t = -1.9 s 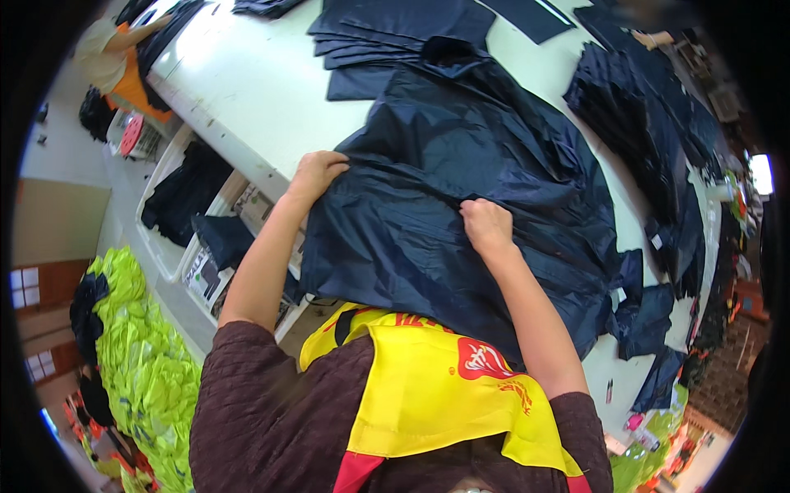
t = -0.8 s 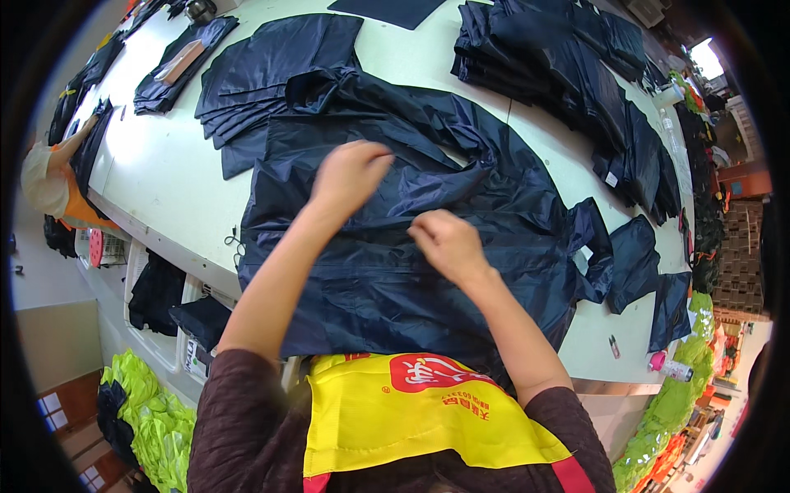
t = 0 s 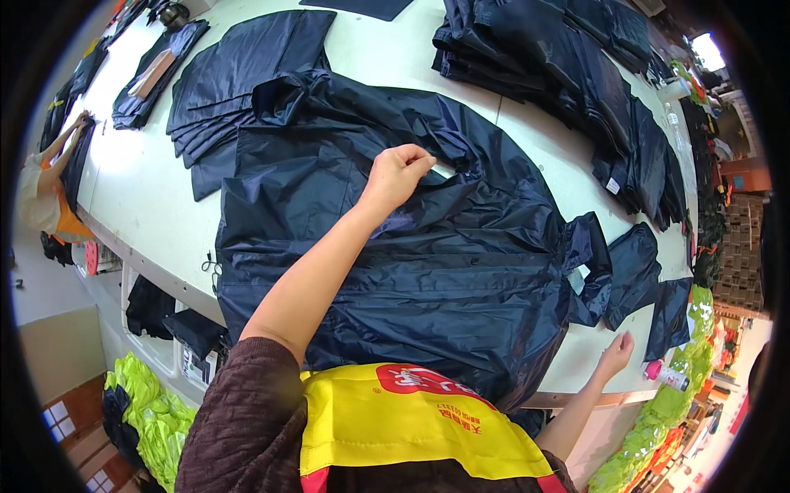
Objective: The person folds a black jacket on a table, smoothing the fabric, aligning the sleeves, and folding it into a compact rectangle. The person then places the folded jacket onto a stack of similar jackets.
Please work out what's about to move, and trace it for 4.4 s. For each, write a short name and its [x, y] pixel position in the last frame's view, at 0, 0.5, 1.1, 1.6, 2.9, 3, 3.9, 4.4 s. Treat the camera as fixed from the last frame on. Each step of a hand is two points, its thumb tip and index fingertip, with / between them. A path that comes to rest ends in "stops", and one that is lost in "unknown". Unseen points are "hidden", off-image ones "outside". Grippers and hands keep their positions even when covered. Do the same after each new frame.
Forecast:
black jacket: [401, 246] [403, 246] [395, 245] [380, 241] [386, 240] [386, 240] [385, 250] [383, 246]
pink thread snips: [605, 356] [605, 351] [608, 327] [508, 220] [465, 136] [459, 137] [455, 138] [472, 114]
left hand: [432, 160]/[429, 162] [447, 141]/[437, 142] [437, 145]/[438, 146] [419, 151]/[421, 153] [440, 141]/[442, 143] [439, 141]/[441, 143] [357, 232]/[372, 223] [459, 151]/[452, 143]
right hand: [620, 336]/[628, 332] [603, 355]/[607, 347] [621, 327]/[616, 316] [525, 201]/[502, 198] [478, 144]/[480, 141] [475, 149]/[481, 142] [456, 146]/[466, 144] [467, 127]/[473, 132]

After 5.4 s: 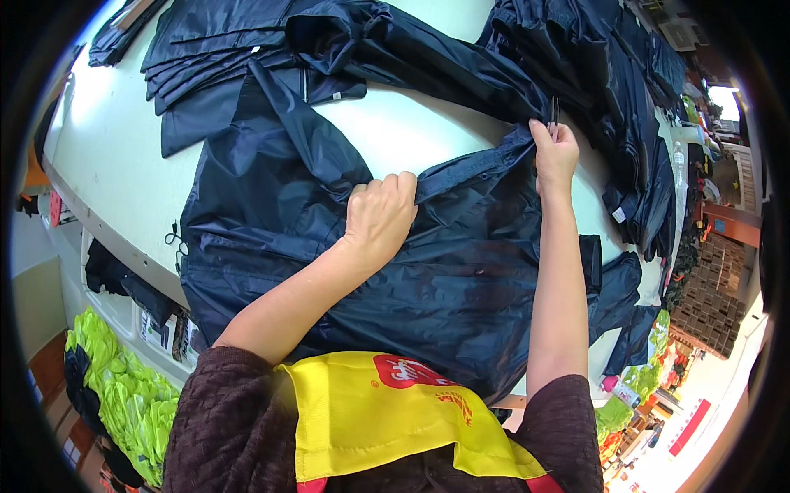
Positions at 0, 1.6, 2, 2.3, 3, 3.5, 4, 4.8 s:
black jacket: [395, 259] outside [449, 446] [265, 257] [110, 315] outside [467, 470] [439, 263]
pink thread snips: [554, 120] [573, 368] stops
left hand: [413, 207]/[402, 193] outside [433, 370]/[422, 321] [221, 387]/[210, 340] unknown
right hand: [537, 121]/[542, 132] [574, 307]/[563, 297] [456, 390]/[486, 332] [410, 341]/[456, 315] outside [527, 391]/[528, 377] [504, 417]/[518, 394] [573, 254]/[597, 227]

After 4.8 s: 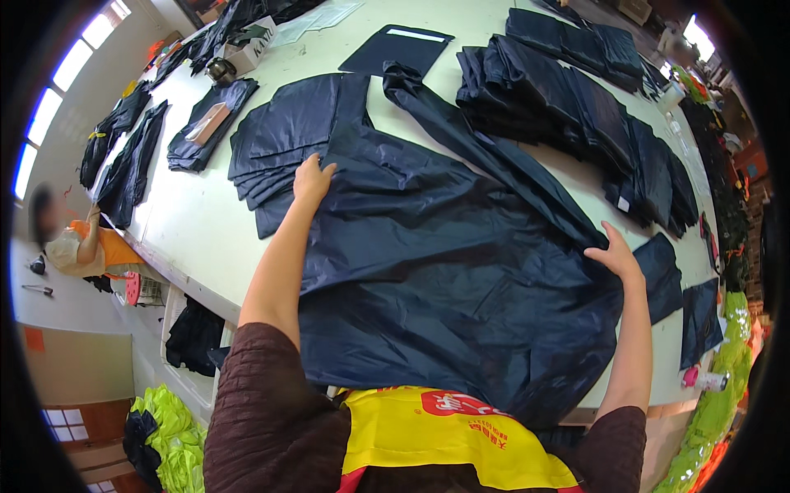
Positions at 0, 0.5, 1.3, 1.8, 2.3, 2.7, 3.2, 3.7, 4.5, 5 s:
black jacket: [451, 265] [462, 219] [491, 210] [482, 286] [490, 394] [534, 448] [483, 317] [443, 337] [454, 318] [463, 300]
left hand: [332, 167]/[314, 158] [297, 94]/[296, 102] [416, 198]/[402, 165] [364, 278]/[347, 245] unknown
right hand: [590, 253]/[603, 222] [628, 210]/[628, 212] [579, 262]/[601, 244] [553, 319]/[575, 297] [526, 367]/[547, 347] [557, 409]/[581, 408] [529, 436]/[532, 420] [587, 346]/[563, 301] [560, 337]/[569, 342] [561, 342]/[570, 345]

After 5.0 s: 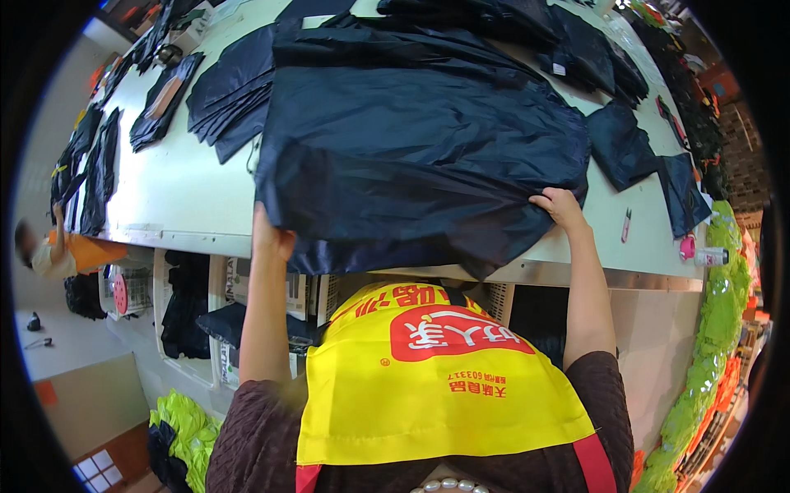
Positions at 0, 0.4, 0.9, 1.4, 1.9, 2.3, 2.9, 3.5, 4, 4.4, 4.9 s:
black jacket: [413, 148] [404, 153] [395, 158] [403, 152] [421, 157] [432, 144] [428, 144] [398, 151] [383, 155] [382, 157] [384, 162]
left hand: [258, 195]/[275, 187] [301, 188]/[288, 175] [267, 234]/[275, 234] [303, 195]/[313, 185] [262, 204]/[265, 205] [304, 211]/[282, 200] [289, 195]/[283, 204] [295, 213]/[301, 200] [297, 195]/[304, 187] [289, 201]/[285, 199] [338, 278]/[337, 235]
right hand: [534, 199]/[546, 205] [479, 252]/[483, 215] [488, 264]/[481, 231] [505, 226]/[512, 193] [593, 177]/[591, 174] [581, 133]/[573, 133] [549, 177]/[563, 154] [468, 239]/[465, 211] stops

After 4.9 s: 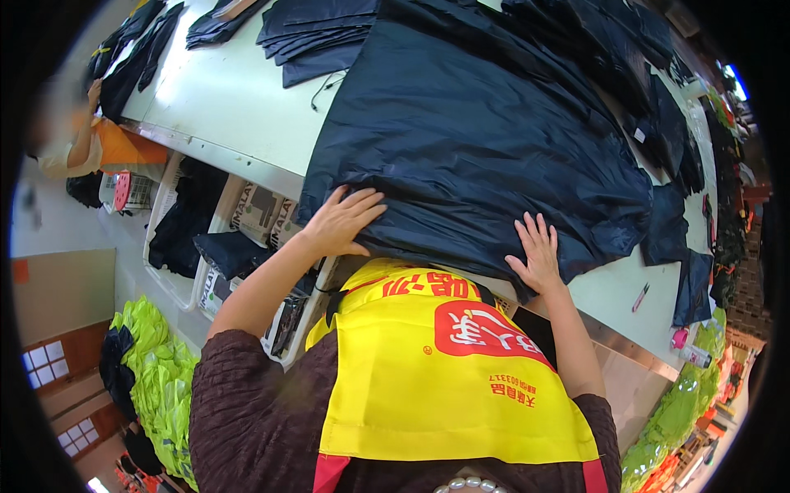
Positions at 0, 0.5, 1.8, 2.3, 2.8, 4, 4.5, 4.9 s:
black jacket: [469, 154] [490, 158] [503, 164] [508, 157] [499, 147] [479, 122] [496, 131] [521, 125]
left hand: [371, 248]/[387, 205] [311, 214]/[328, 197] [330, 134]/[323, 118] [344, 137]/[346, 114] [449, 163]/[451, 138] [393, 16]/[387, 25] [528, 116]/[530, 88] [527, 109]/[525, 90]
right hand: [511, 259]/[520, 224] [572, 276]/[567, 254] [588, 283]/[595, 287] [580, 263]/[593, 259] [553, 230]/[567, 213] [598, 119]/[608, 118] [578, 50]/[580, 58] [535, 61]/[531, 50]

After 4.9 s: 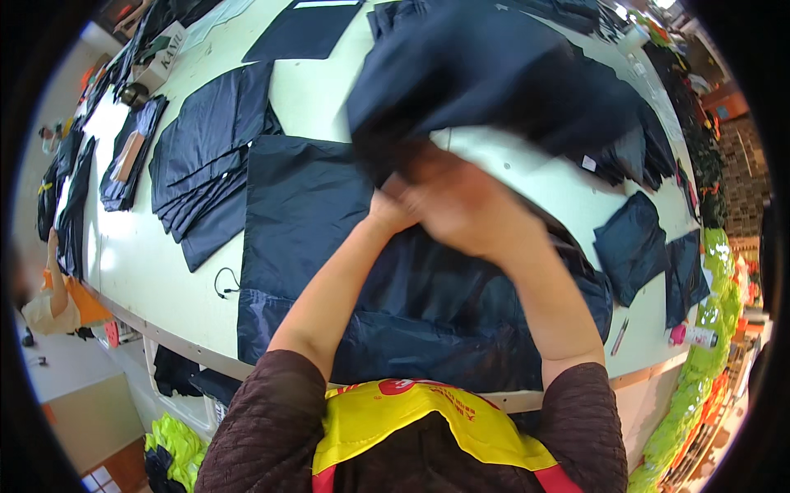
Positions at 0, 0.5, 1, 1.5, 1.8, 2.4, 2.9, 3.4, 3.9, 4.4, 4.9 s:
black jacket: [420, 265] [400, 279] [392, 300] [402, 280] [392, 275] [391, 272] [410, 269] [409, 265] [391, 331] [407, 326] [432, 327]
left hand: [434, 205]/[426, 176] [287, 311]/[275, 308] [156, 185]/[164, 184] [243, 245]/[225, 238] [218, 251]/[220, 248] [234, 170]/[242, 173] [284, 173]/[267, 176] [284, 166]/[282, 148] [242, 317]/[249, 300] [235, 302]/[249, 298] [258, 341]/[257, 313]
right hand: [400, 208]/[394, 178] [536, 281]/[534, 252] [567, 246]/[569, 234] [520, 264]/[530, 229] [498, 258]/[515, 217] [535, 196]/[536, 189] [521, 243]/[535, 214] [532, 215]/[529, 196] [508, 355]/[500, 343] [385, 370]/[375, 349] [342, 378]/[315, 348]

